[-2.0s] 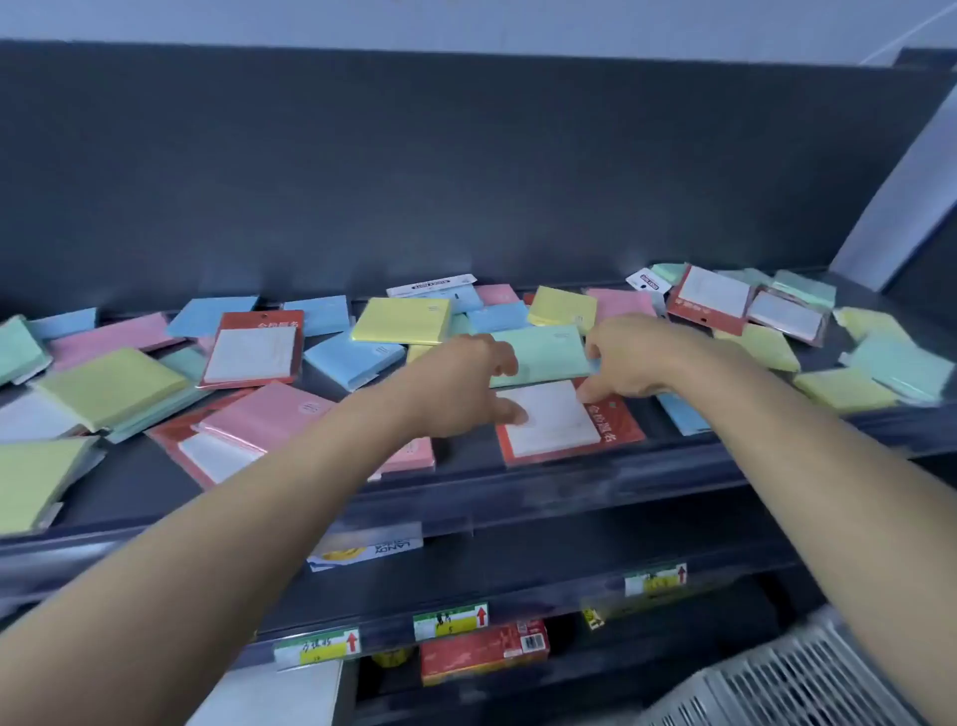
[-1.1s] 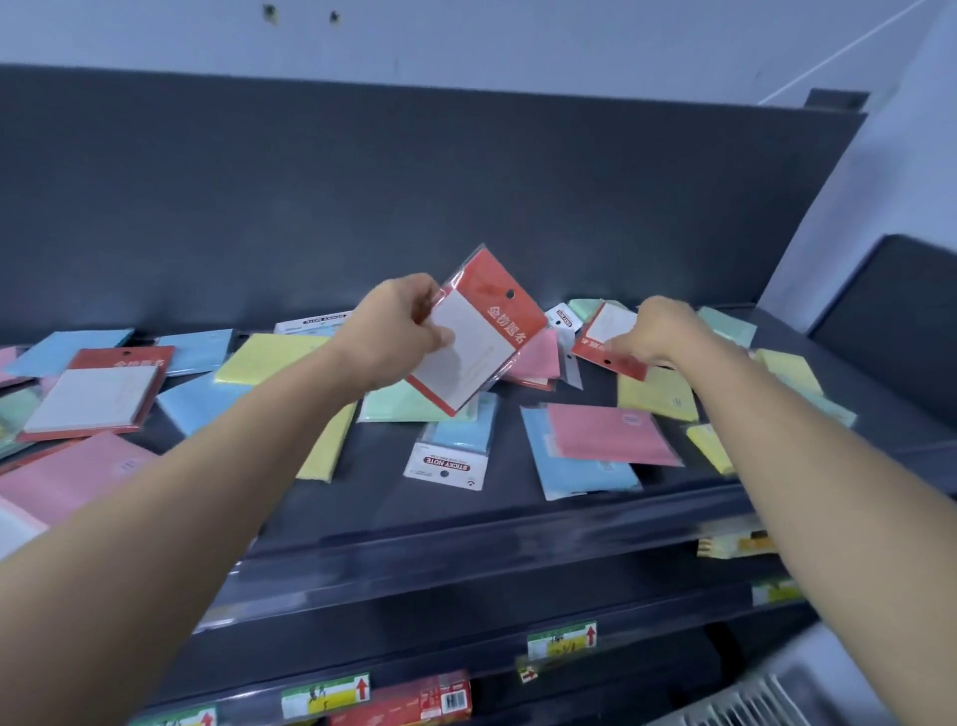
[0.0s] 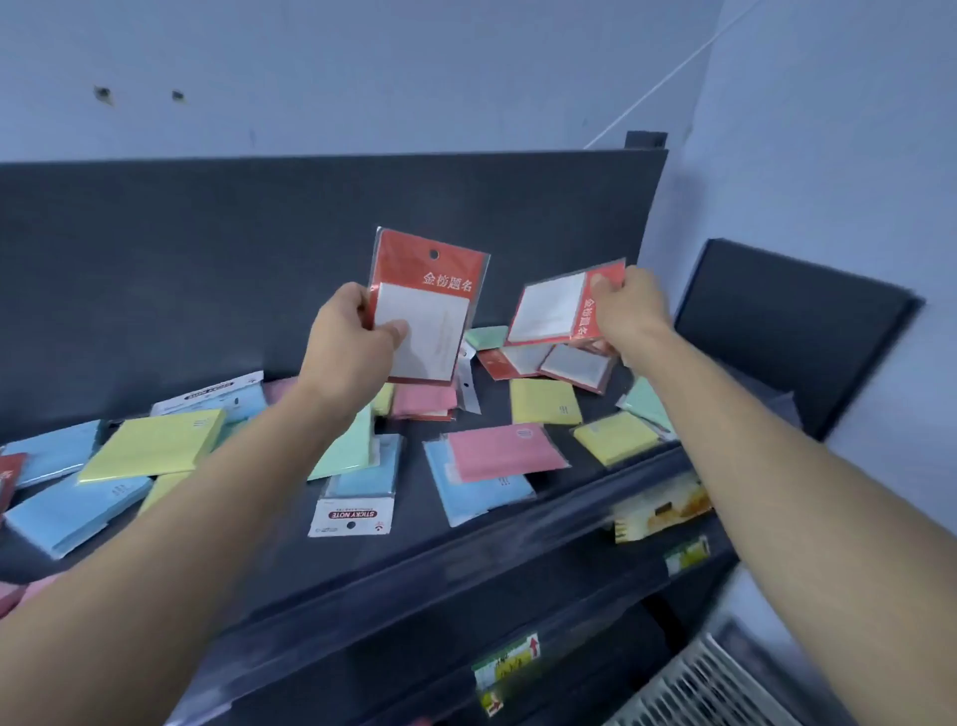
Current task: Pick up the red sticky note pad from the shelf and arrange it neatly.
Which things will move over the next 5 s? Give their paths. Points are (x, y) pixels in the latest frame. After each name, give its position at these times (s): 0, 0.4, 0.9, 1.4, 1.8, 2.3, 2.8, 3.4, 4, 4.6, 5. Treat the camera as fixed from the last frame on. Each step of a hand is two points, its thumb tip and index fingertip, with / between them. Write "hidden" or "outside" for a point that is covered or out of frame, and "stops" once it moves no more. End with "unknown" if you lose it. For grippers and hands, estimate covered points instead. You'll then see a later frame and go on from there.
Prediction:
red sticky note pack: (425, 307) (742, 382) outside outside outside outside stops
red sticky note pack: (564, 305) (953, 469) outside outside outside hidden hidden hidden hidden hidden hidden
red sticky note pack: (514, 359) (514, 359) (514, 359) (514, 359) (514, 359) (514, 359) (514, 359) (514, 359) (514, 359) (531, 356) (514, 327)
red sticky note pack: (577, 365) (577, 365) (577, 365) (577, 365) (577, 365) (577, 365) (577, 365) (577, 365) (572, 364) (584, 338) (587, 285)
left hand: (397, 314)/(393, 305) (707, 380)/(704, 364) outside outside outside outside (919, 432)/(886, 387) (502, 369)/(489, 342) (527, 354)/(515, 343) (519, 365)/(508, 354) (488, 342)/(490, 330)
right hand: (603, 278)/(595, 292) outside outside outside outside outside outside (616, 325)/(623, 327) (564, 351)/(596, 338) (594, 336)/(589, 326) (612, 290)/(602, 283)

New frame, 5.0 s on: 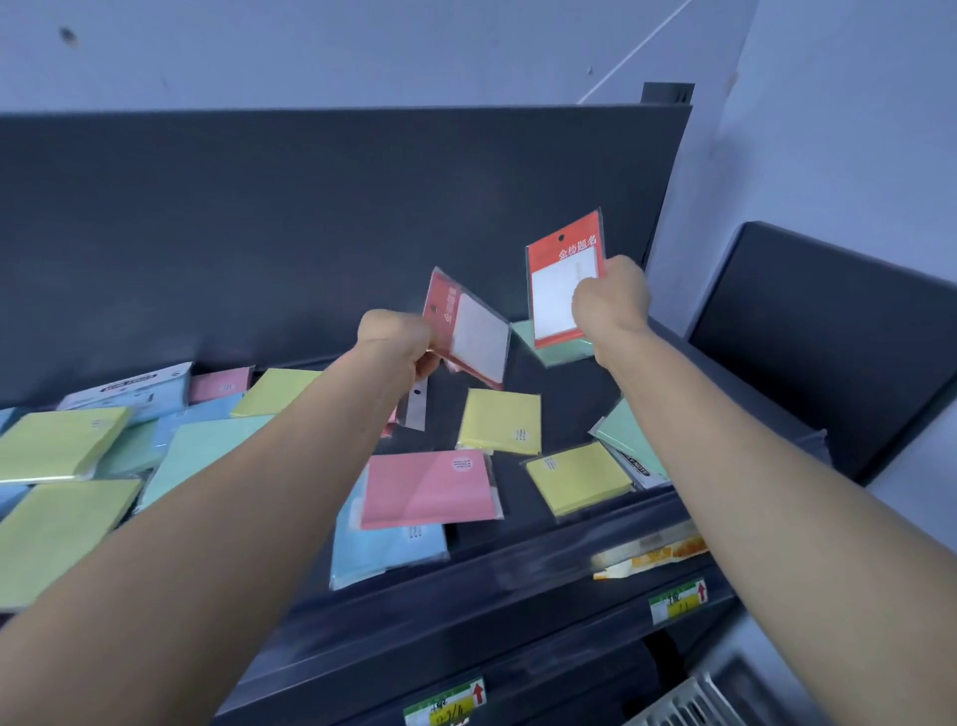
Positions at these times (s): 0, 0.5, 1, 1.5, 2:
red sticky note pack: (467, 329) (527, 357) outside hidden outside
red sticky note pack: (567, 280) (712, 321) hidden hidden hidden
left hand: (436, 345)/(436, 331) (505, 286)/(503, 302) outside unknown
right hand: (595, 287)/(586, 277) (761, 340)/(748, 316) unknown

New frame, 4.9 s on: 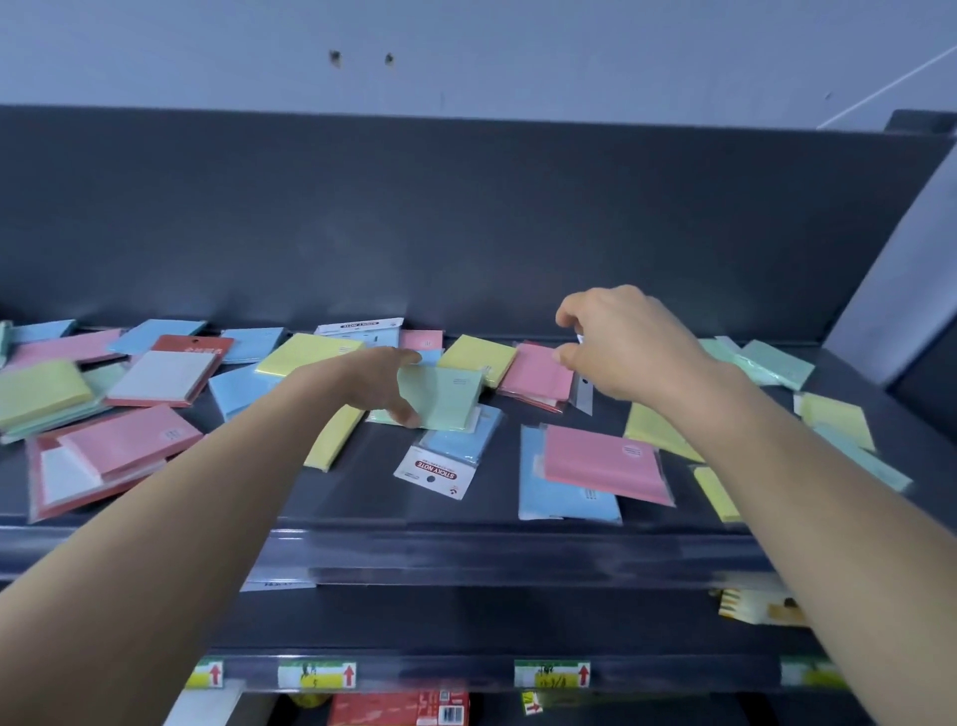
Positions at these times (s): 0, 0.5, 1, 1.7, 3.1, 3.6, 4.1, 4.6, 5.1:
red sticky note pack: hidden hidden hidden hidden (288, 319) (238, 338) (252, 301) (520, 307) hidden
red sticky note pack: (169, 371) (169, 371) (169, 371) (169, 371) (169, 371) (168, 368) (148, 314) (391, 296) outside
left hand: (415, 423)/(418, 353) (412, 420)/(409, 348) (453, 374)/(448, 323) (477, 372)/(471, 332) (151, 364)/(147, 345) (180, 374)/(138, 366) (140, 327)/(128, 317) (382, 320)/(371, 298) outside
right hand: (563, 341)/(571, 327) (557, 351)/(555, 339) (563, 359)/(578, 356) (528, 369)/(560, 358) (317, 267)/(289, 265) (268, 310)/(256, 293) (288, 293)/(287, 274) (562, 297)/(566, 280) outside

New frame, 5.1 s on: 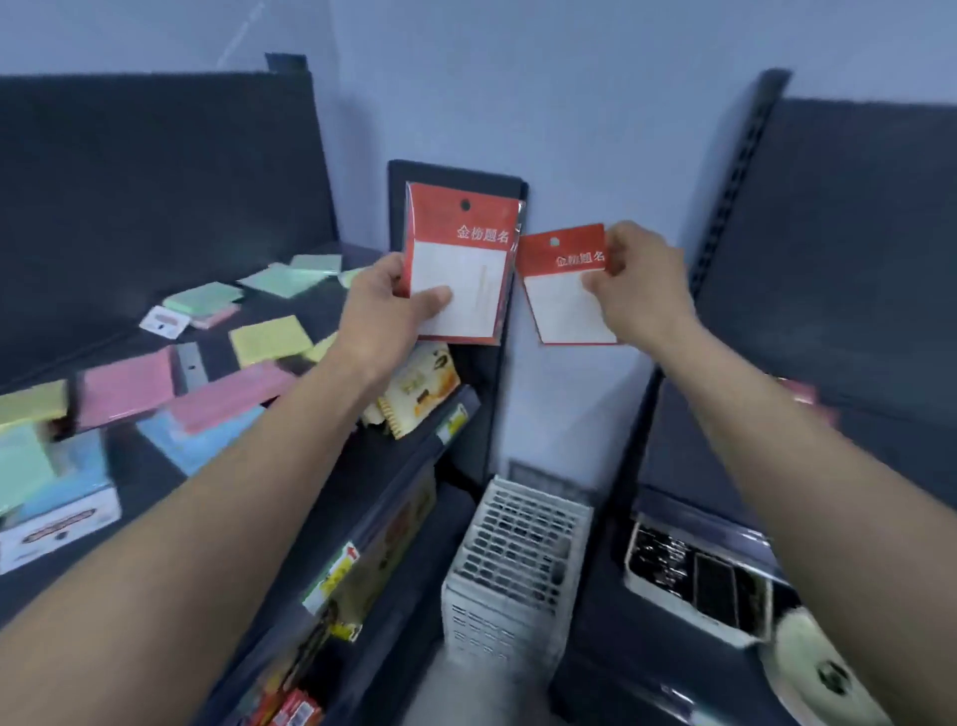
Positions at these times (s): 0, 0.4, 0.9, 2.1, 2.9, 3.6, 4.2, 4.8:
red sticky note pack: (570, 286) (923, 381) (841, 448) (884, 436) hidden hidden hidden hidden
red sticky note pack: (461, 265) (769, 317) (755, 389) (781, 434) stops
left hand: (444, 296)/(440, 271) (753, 337)/(760, 307) (752, 406)/(754, 387) (729, 362)/(707, 342) (66, 349)/(16, 275) unknown
right hand: (598, 272)/(589, 256) (927, 368)/(916, 353) (831, 448)/(818, 444) (793, 322)/(777, 308) (145, 271)/(137, 221) unknown

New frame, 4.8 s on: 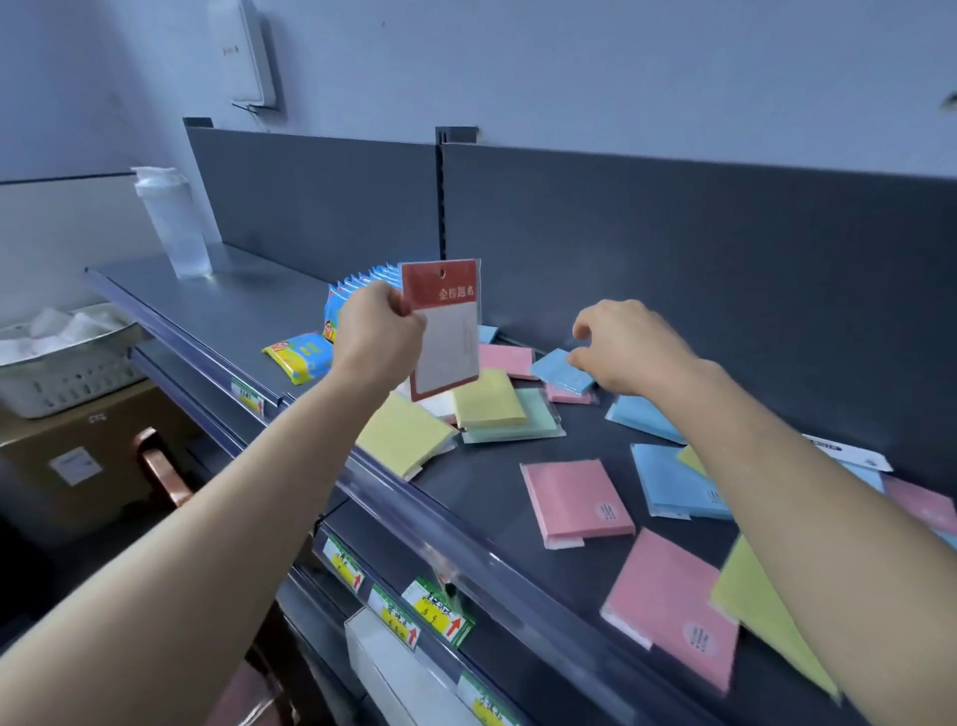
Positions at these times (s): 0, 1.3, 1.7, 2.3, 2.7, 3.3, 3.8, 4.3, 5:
red sticky note pack: (443, 328) (332, 310) (337, 295) (587, 320) outside hidden hidden hidden hidden
red sticky note pack: (440, 404) (390, 389) (421, 301) (684, 305) outside hidden hidden hidden hidden
left hand: (412, 317)/(413, 320) (302, 298)/(300, 297) (310, 288)/(308, 287) (565, 309)/(563, 306) outside unknown
right hand: (587, 351)/(589, 339) (429, 409)/(416, 369) (457, 309)/(464, 303) (736, 340)/(738, 323) outside unknown

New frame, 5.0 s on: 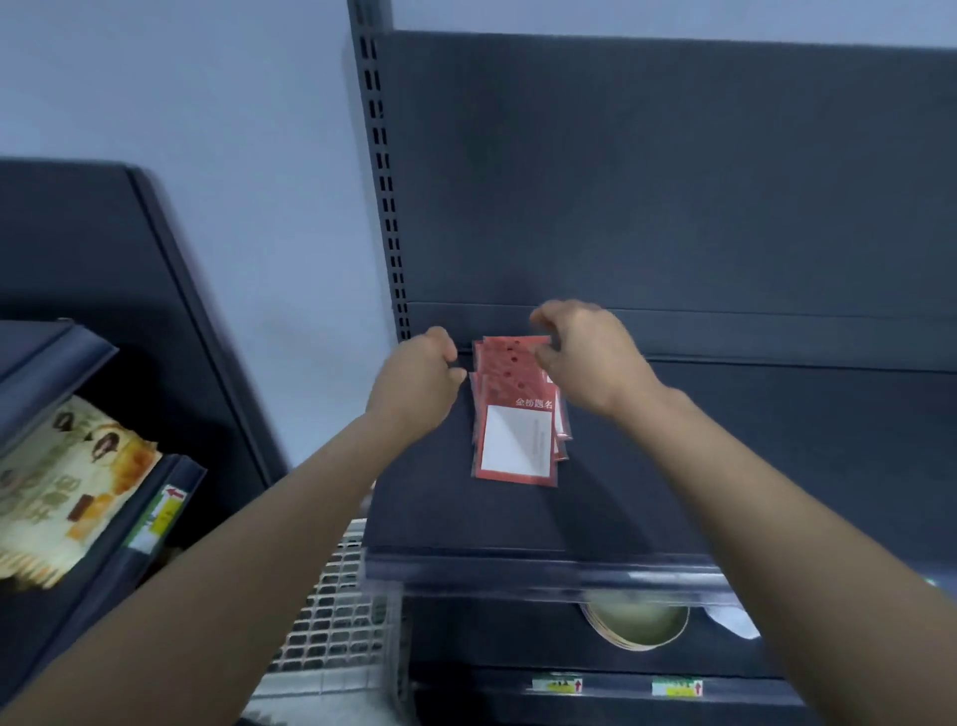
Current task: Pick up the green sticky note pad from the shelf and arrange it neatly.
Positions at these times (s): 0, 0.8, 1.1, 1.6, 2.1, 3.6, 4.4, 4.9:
green sticky note pad: outside outside outside outside outside outside outside (523, 303)
green sticky note pad with white flap: outside outside outside outside outside outside outside (388, 267)
right hand: (537, 338)/(533, 315) outside unknown

